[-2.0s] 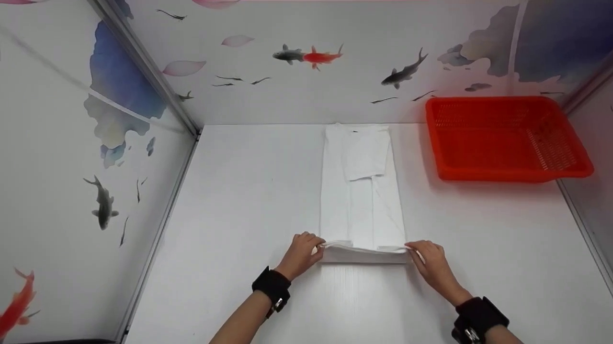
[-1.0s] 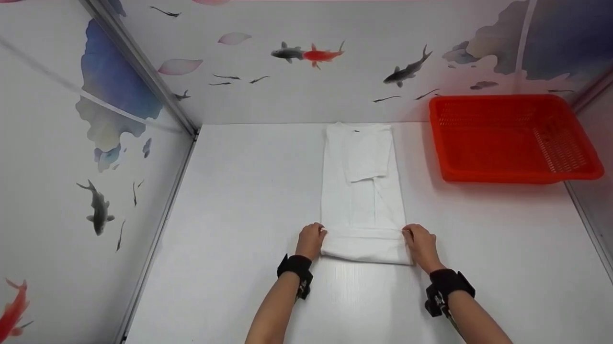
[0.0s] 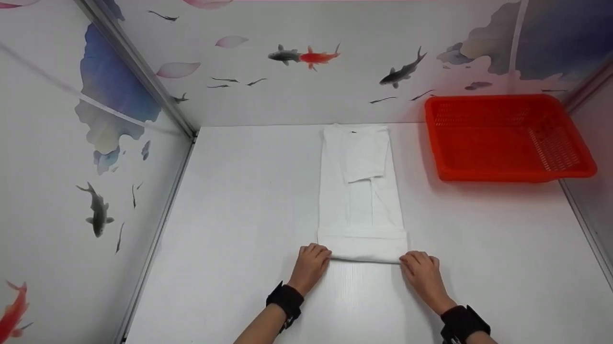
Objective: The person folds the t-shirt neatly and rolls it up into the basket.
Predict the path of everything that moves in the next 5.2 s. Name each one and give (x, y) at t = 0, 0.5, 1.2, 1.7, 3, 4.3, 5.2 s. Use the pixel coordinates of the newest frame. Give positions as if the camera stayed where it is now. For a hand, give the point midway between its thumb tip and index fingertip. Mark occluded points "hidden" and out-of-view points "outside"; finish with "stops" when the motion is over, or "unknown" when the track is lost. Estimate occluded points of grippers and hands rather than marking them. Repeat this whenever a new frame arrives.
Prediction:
white t-shirt: (361, 195) (360, 196) (363, 211) (364, 210) (363, 205) (362, 206) (366, 223)
left hand: (334, 255) (331, 258) (331, 274) (331, 259) (330, 225) (334, 258) (333, 272)
right hand: (404, 262) (407, 261) (416, 278) (418, 263) (405, 226) (408, 259) (415, 278)

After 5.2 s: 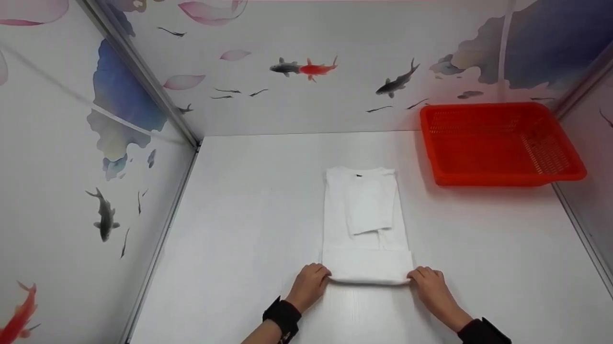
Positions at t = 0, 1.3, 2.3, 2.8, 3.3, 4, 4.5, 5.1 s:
left hand: (334, 275) (333, 225) (335, 251) (333, 253) (331, 258) (330, 216) (330, 219) (331, 233)
right hand: (414, 280) (404, 229) (406, 251) (406, 256) (410, 261) (403, 221) (401, 220) (403, 238)

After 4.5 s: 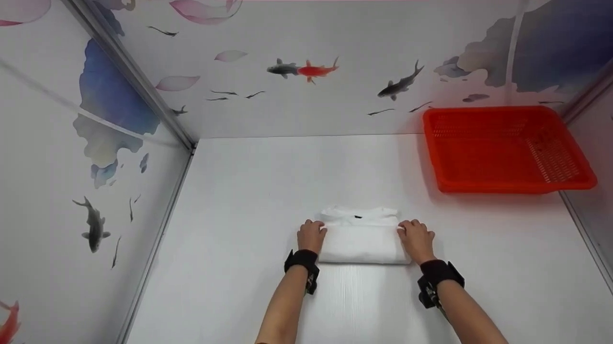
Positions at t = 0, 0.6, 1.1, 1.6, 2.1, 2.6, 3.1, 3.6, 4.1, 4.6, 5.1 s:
white t-shirt: (362, 236) (361, 237) (361, 238) (361, 237) (364, 249) (365, 240) (365, 232) (365, 234) (367, 233) (373, 229) (417, 194)
left hand: (330, 226) (331, 242) (331, 261) (330, 254) (332, 263) (331, 230) (334, 216) (332, 219) (337, 228) (345, 223) (382, 194)
right hand: (403, 228) (405, 248) (405, 263) (406, 258) (411, 266) (410, 229) (407, 215) (415, 219) (407, 236) (412, 229) (460, 197)

